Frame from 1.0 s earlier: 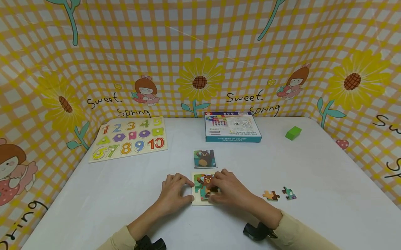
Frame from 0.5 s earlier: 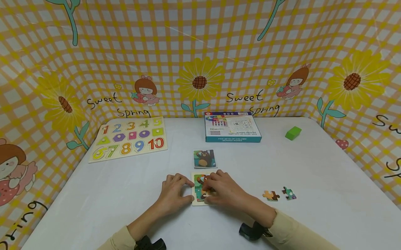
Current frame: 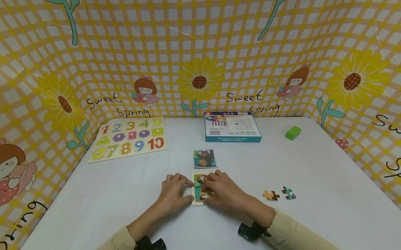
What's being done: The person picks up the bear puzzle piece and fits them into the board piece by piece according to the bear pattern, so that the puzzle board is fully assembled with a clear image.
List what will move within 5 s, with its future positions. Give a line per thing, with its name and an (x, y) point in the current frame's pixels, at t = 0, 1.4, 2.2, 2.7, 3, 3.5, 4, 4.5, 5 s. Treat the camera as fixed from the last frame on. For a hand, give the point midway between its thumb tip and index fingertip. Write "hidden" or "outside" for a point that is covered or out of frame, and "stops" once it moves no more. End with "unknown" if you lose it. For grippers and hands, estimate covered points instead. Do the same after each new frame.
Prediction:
right hand: (214, 196) (214, 196) (217, 195) (236, 188) (253, 185) (275, 191) (282, 195) (283, 195) (280, 193)

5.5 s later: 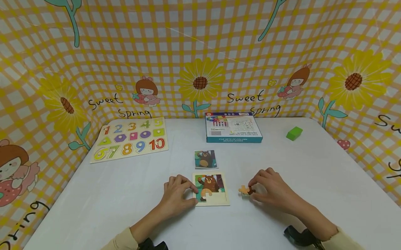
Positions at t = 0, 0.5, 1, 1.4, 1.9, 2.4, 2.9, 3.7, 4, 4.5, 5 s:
orange and brown bear belly puzzle piece: (247, 191) (224, 192) (214, 195) (211, 196) stops
left hand: (208, 196) (208, 196) (208, 196) (207, 196) (208, 196) (215, 195) stops
right hand: (260, 191) (239, 193) (229, 196) (226, 195) (225, 196) (225, 196) (225, 196) (226, 196) (226, 197) (245, 190) (280, 191)

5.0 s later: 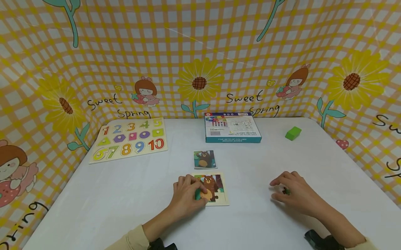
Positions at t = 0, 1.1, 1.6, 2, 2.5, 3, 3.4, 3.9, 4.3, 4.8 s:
teal and purple corner puzzle piece: (287, 192) (289, 194) (289, 194) (274, 190) (246, 189) (230, 193) (223, 195) stops
left hand: (216, 195) (217, 196) (217, 196) (217, 196) (216, 196) (217, 196) (216, 195) (216, 195) (216, 195) (225, 195)
right hand: (279, 191) (300, 194) (299, 194) (285, 192) (258, 191) (242, 194) (235, 195) stops

